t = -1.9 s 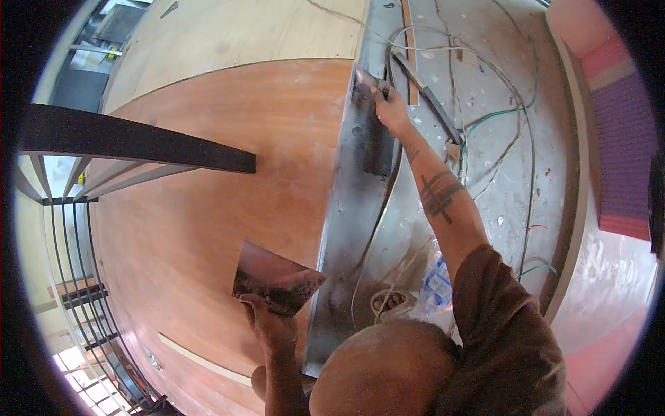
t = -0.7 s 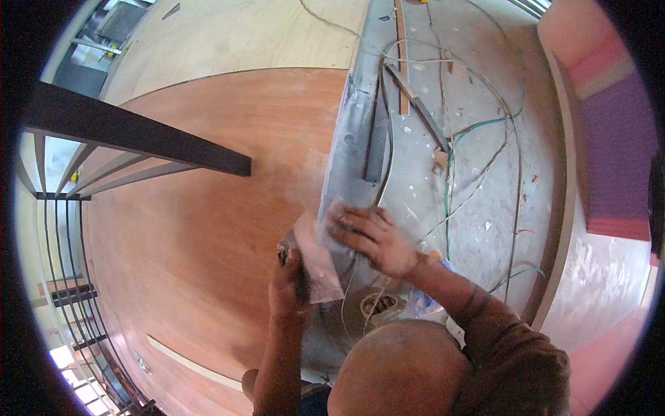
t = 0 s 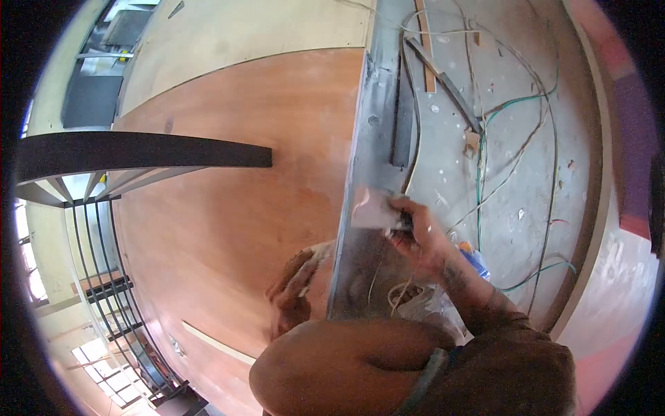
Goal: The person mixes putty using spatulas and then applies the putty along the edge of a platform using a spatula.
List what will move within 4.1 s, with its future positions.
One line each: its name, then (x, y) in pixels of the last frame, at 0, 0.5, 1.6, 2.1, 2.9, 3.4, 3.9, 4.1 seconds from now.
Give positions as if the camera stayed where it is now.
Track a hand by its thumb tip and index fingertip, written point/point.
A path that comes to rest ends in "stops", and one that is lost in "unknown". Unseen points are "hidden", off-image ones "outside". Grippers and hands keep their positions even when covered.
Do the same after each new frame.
wide metal putty spatula: (306, 269) (281, 271) (326, 241) (318, 217) (293, 253) (309, 248) (299, 232) (274, 223)
smaller metal putty spatula: (377, 210) (362, 191) (396, 85) (365, 172) (369, 111) (378, 219) (367, 202) (375, 188)
left hand: (341, 304)/(348, 292) (382, 378)/(399, 370) (325, 235)/(326, 225) (290, 205)/(311, 195) (274, 242)/(286, 229) (290, 239)/(305, 229) (265, 231)/(277, 214) (246, 225)/(252, 210)
right hand: (392, 200)/(380, 210) (374, 170)/(363, 177) (409, 72)/(398, 76) (394, 189)/(362, 176) (372, 119)/(375, 109) (377, 228)/(367, 209) (371, 215)/(358, 193) (376, 202)/(372, 195)

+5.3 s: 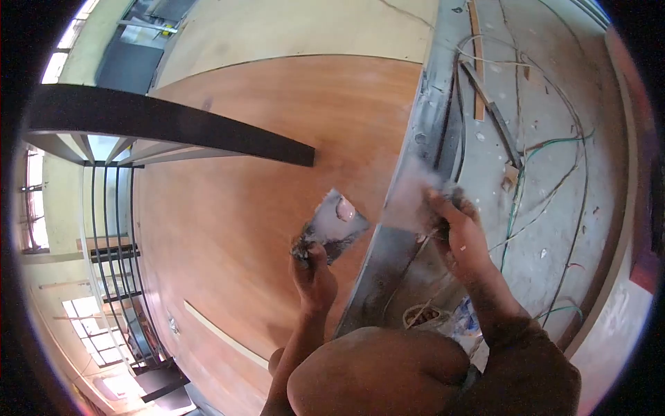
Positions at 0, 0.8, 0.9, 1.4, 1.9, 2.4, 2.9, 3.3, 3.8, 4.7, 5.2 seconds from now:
wide metal putty spatula: (332, 226) (328, 256) (327, 257) (323, 258) (323, 255) (322, 260) (342, 249) (390, 245) (341, 244) (338, 253) (355, 223)
smaller metal putty spatula: (421, 198) (445, 87) (442, 82) (430, 82) (441, 84) (431, 80) (422, 126) (420, 220) (455, 104) (446, 107) (408, 180)
left hand: (310, 241)/(310, 225) (314, 265)/(304, 255) (311, 270)/(302, 260) (296, 265)/(292, 254) (291, 253)/(286, 242) (315, 294)/(313, 281) (315, 244)/(330, 232) (378, 214)/(394, 202) (315, 228)/(332, 230) (322, 242)/(335, 240) (337, 211)/(350, 197)
right hand: (430, 195)/(421, 187) (445, 92)/(444, 92) (443, 84)/(444, 84) (429, 85)/(431, 80) (443, 87)/(443, 82) (431, 85)/(433, 79) (427, 133)/(431, 125) (441, 231)/(430, 201) (457, 112)/(456, 104) (451, 116)/(450, 102) (430, 204)/(410, 180)

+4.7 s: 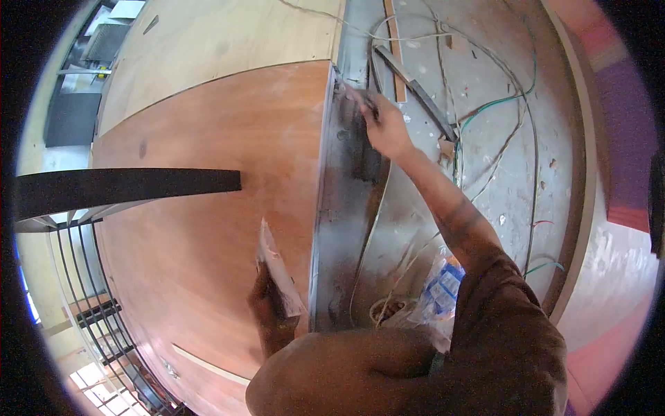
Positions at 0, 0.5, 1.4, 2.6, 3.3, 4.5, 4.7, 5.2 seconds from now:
wide metal putty spatula: (277, 270) (280, 240) (258, 253) (263, 265) (265, 267) (298, 237) (275, 254) (281, 276)
smaller metal putty spatula: (356, 98) (323, 185) (370, 82) (354, 80) (355, 77) (332, 186) (359, 108) (339, 80)
left hand: (258, 264)/(272, 258) (258, 233)/(271, 216) (246, 268)/(240, 253) (250, 280)/(249, 274) (253, 281)/(246, 274) (269, 225)/(285, 214) (244, 248)/(262, 243) (256, 269)/(271, 264)
right hand: (363, 106)/(360, 92) (353, 203)/(323, 185) (370, 90)/(371, 86) (356, 82)/(357, 74) (354, 82)/(355, 75) (356, 203)/(329, 188) (362, 124)/(357, 105) (342, 87)/(343, 73)

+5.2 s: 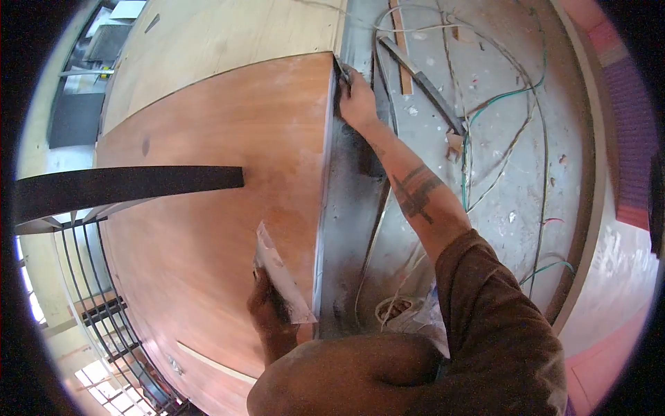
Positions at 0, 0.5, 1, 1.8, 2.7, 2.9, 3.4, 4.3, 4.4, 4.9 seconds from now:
wide metal putty spatula: (281, 276) (281, 274) (293, 292) (334, 324) (343, 316) (337, 322) (328, 320) (316, 354) (315, 354) (326, 354)
smaller metal putty spatula: (342, 72) (338, 148) (347, 248) (372, 198) (350, 247) (375, 337) (386, 326) (331, 210) (327, 218) (343, 202)
left hand: (254, 268)/(270, 263) (256, 269)/(271, 259) (276, 291)/(288, 279) (307, 314)/(316, 301) (319, 303)/(335, 292) (316, 313)/(330, 301) (306, 327)/(310, 313) (297, 353)/(300, 345) (297, 356)/(300, 346) (308, 358)/(299, 341)
right hand: (345, 79)/(346, 65) (346, 159)/(341, 140) (359, 264)/(343, 242) (374, 191)/(377, 191) (358, 234)/(361, 249) (373, 326)/(374, 317) (394, 328)/(393, 322) (332, 211)/(334, 209) (330, 222)/(333, 218) (335, 203)/(329, 188)

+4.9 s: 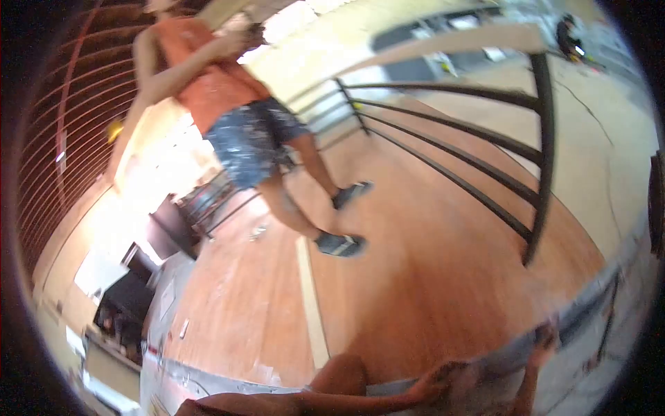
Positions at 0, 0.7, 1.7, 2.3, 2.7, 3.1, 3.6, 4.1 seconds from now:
wide metal putty spatula: (463, 385) (470, 368) (471, 362) (454, 351) (452, 352) (452, 368) (464, 358) (454, 352)
smaller metal putty spatula: (548, 331) (497, 373) (538, 340) (504, 348) (547, 324) (490, 354) (504, 355) (536, 324)
left hand: (454, 375)/(460, 362) (460, 357)/(471, 360) (453, 363)/(475, 356) (444, 349)/(449, 345) (443, 342)/(445, 347) (449, 353)/(456, 357) (466, 341)/(473, 342) (454, 337)/(461, 339)
right hand: (547, 326)/(549, 318) (496, 376)/(501, 360) (547, 343)/(544, 338) (510, 348)/(517, 339) (548, 327)/(550, 324) (498, 363)/(502, 351) (503, 370)/(504, 352) (533, 327)/(539, 323)

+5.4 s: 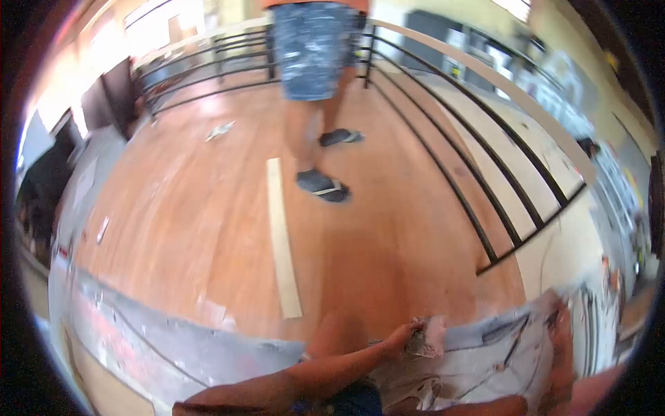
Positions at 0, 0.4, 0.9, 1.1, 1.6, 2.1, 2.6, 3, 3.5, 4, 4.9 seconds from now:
wide metal putty spatula: (428, 337) (414, 326) (412, 322) (408, 333) (434, 342) (425, 346) (427, 346) (411, 345) (433, 360) (422, 353) (417, 356)
smaller metal putty spatula: hidden (417, 253) (450, 309) (474, 319) (466, 332) (454, 351) (461, 342) (439, 355) (439, 360) (447, 360) (442, 358)
left hand: (423, 321)/(431, 327) (408, 310)/(421, 313) (392, 312)/(404, 314) (388, 320)/(403, 315) (418, 336)/(420, 329) (411, 341)/(412, 336) (419, 334)/(417, 331) (401, 331)/(412, 328) (437, 342)/(441, 335) (417, 344)/(431, 347) (404, 347)/(422, 353)
right hand: (557, 301)/(550, 299) (432, 246)/(425, 244) (455, 311)/(454, 298) (492, 318)/(480, 308) (473, 343)/(470, 330) (459, 353)/(460, 339) (472, 340)/(466, 332) (463, 343)/(451, 341) (432, 359)/(433, 345) (446, 349)/(438, 342) (447, 350)/(442, 343)

